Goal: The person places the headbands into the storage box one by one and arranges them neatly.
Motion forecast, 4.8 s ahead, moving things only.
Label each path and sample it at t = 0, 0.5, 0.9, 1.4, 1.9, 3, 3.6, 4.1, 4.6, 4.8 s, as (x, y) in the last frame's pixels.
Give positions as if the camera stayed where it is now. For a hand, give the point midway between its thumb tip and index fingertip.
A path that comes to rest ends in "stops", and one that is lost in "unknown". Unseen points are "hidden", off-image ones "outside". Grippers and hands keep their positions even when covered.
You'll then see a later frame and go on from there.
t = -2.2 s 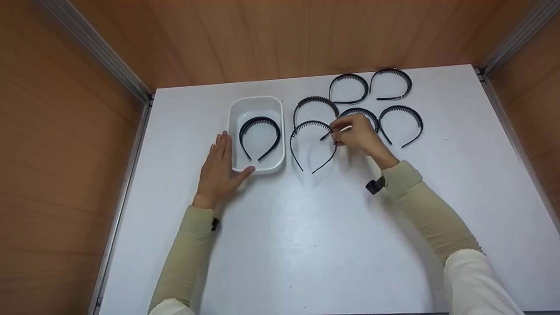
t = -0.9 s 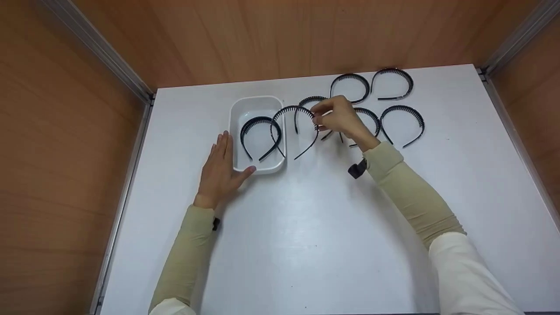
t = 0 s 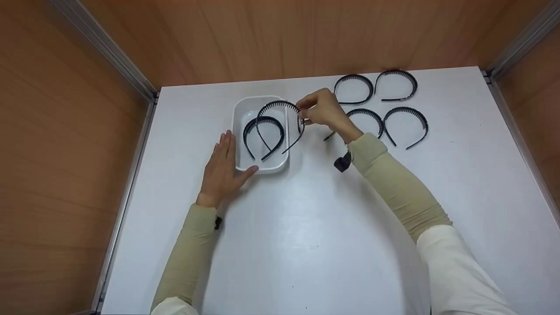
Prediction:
black toothed headband: (280, 124) (272, 124) (266, 124) (262, 129) (261, 131) (262, 132) (262, 138) stops
right hand: (294, 111) (284, 109) (278, 109) (273, 113) (271, 115) (271, 118) (272, 115) (275, 110) (281, 105) (287, 105)

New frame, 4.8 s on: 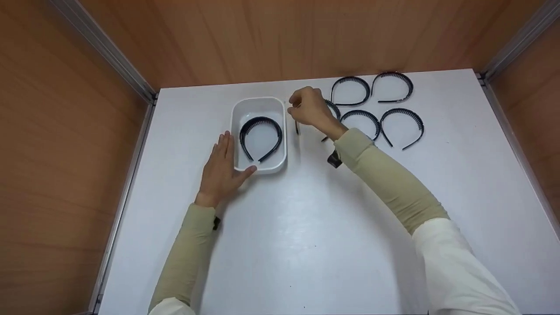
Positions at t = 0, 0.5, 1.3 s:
right hand: (285, 106) (303, 101) (339, 93)

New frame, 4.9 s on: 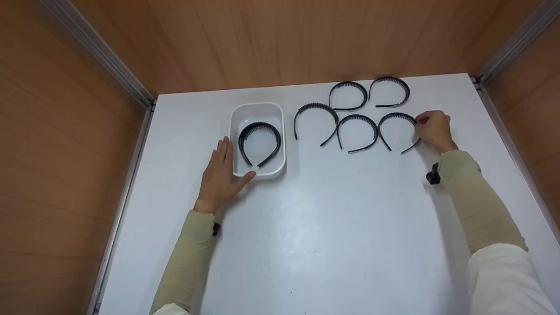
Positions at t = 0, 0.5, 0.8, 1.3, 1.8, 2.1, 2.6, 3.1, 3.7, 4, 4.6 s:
black toothed headband: (400, 132) (401, 133) (402, 133) (402, 130) (402, 127) (399, 125) (392, 122) (384, 120) (376, 121) (369, 122) (349, 122)
right hand: (413, 123) (415, 124) (415, 124) (417, 123) (418, 120) (416, 118) (409, 114) (401, 112) (393, 112) (386, 112) (365, 113)

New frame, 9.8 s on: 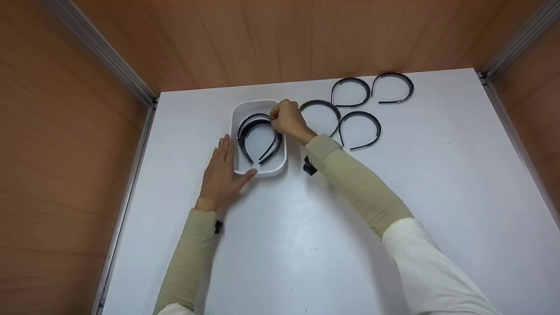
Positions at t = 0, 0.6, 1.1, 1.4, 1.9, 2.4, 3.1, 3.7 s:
right hand: (269, 119) (269, 121) (270, 118) (274, 116) (283, 113) (304, 108) (337, 101) (355, 103)

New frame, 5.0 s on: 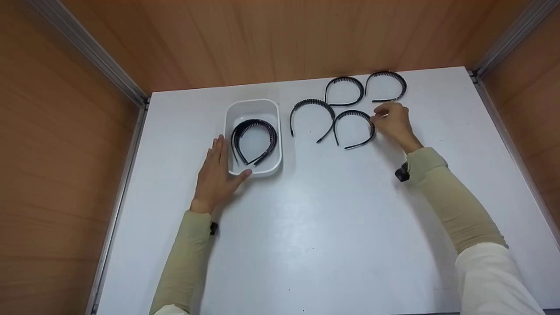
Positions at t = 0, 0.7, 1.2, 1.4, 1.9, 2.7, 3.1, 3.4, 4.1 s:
black toothed headband: (354, 129) (354, 129) (355, 129) (355, 130) (356, 130) (357, 125) (351, 123) (342, 123) (323, 121)
right hand: (370, 116) (369, 124) (370, 125) (371, 125) (370, 124) (374, 117) (367, 115) (358, 113) (338, 110)

